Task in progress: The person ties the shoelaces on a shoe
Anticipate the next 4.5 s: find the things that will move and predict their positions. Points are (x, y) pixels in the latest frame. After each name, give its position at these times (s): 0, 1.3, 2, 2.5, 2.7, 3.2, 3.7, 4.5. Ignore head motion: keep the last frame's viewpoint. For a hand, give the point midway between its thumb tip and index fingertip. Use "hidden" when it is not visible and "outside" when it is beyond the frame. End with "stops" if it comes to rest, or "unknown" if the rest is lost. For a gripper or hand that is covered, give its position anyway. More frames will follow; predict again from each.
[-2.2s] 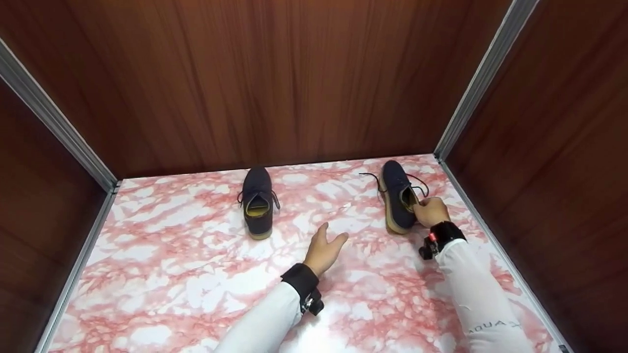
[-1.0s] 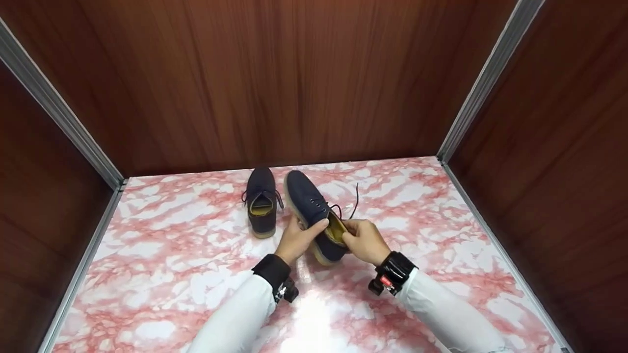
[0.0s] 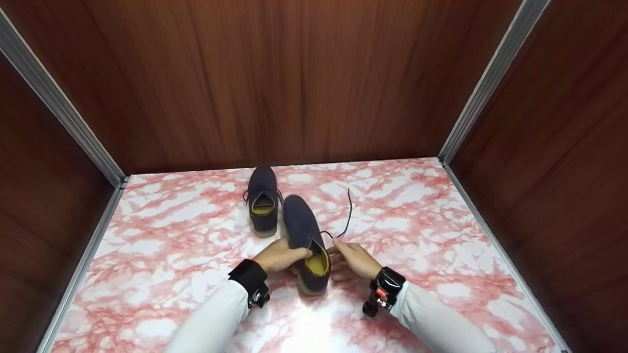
navy shoe with yellow lining: (306, 243) (310, 255) stops
dark shoelace: (316, 234) (310, 245) stops
left hand: (314, 251) (277, 248) (262, 258) (272, 259) (272, 259) (271, 261) (271, 264) (267, 257)
right hand: (333, 243) (324, 261) (354, 237) (352, 229) (350, 230) (356, 235) (361, 229) (358, 229)

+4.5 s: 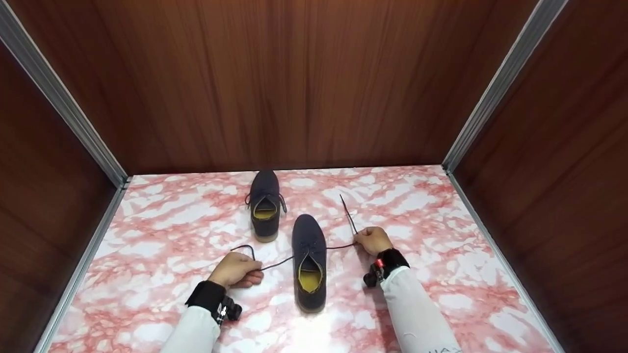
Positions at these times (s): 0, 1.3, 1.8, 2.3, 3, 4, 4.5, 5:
dark shoelace: (310, 251) (310, 249) (313, 245) (324, 241) (324, 238) (322, 245) stops
left hand: (267, 263) (281, 209) (300, 204) (324, 225) (320, 233) (324, 236) (323, 232) (319, 224)
right hand: (360, 236) (363, 230) (367, 212) (364, 202) (349, 192) (340, 193) (341, 236) (337, 253)

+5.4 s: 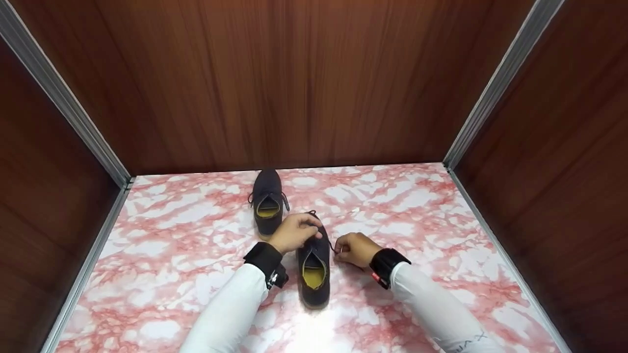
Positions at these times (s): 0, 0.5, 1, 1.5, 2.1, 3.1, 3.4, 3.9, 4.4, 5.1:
dark shoelace: (325, 238) (323, 233) (323, 234) (323, 231) (323, 228) (320, 226) (318, 228) (316, 233) (315, 236) (314, 238)
left hand: (324, 224) (316, 229) (314, 231) (314, 236) (316, 229) (315, 230) (315, 229) (313, 231) (312, 233) (312, 236)
right hand: (342, 253) (351, 245) (355, 241) (354, 235) (350, 230) (332, 220) (329, 223) (325, 233) (330, 237) (328, 237)

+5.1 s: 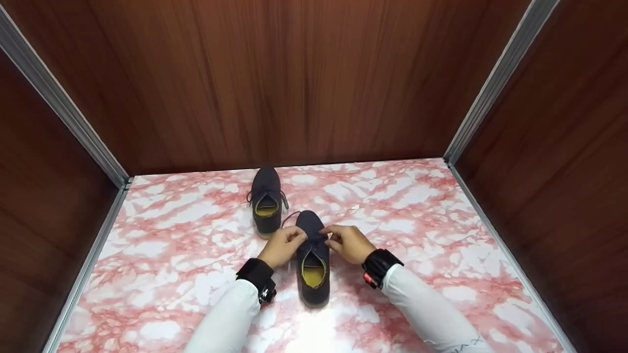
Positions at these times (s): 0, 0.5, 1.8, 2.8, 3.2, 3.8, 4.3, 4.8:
left hand: (311, 235) (311, 235) (309, 235) (308, 226) (313, 223) (308, 216) (310, 218) (307, 210)
right hand: (327, 235) (327, 238) (355, 240) (350, 212) (341, 209) (341, 213) (345, 204) (349, 202)

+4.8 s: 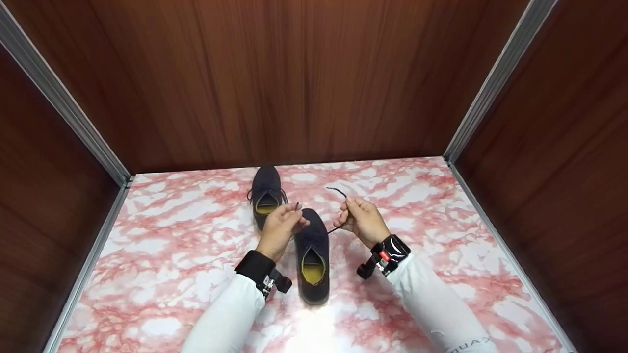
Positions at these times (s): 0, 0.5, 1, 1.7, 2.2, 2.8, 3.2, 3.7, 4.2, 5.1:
left hand: (307, 208) (303, 205) (300, 206) (292, 214) (286, 224) (286, 228) (288, 227) (286, 225) (289, 218) (292, 228)
right hand: (349, 200) (342, 200) (348, 199) (358, 203) (359, 209) (361, 211) (359, 214) (356, 215) (359, 216) (349, 213)

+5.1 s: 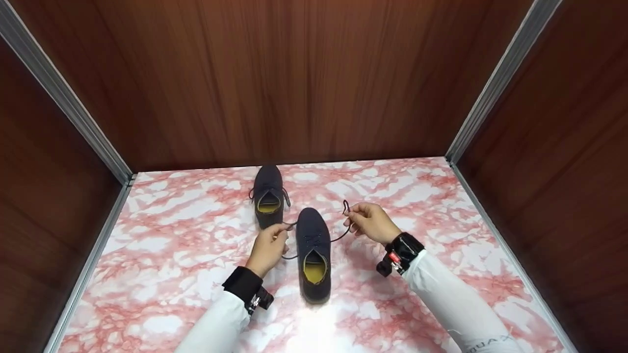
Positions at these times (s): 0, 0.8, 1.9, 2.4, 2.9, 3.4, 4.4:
dark shoelace: (315, 244) (312, 240) (305, 238) (299, 243) (297, 245) (299, 243) (302, 237)
left hand: (294, 227) (300, 238) (299, 238) (299, 237) (300, 236) (301, 236) (292, 228)
right hand: (351, 213) (327, 204) (320, 221) (313, 244) (311, 258) (316, 262) (322, 242)

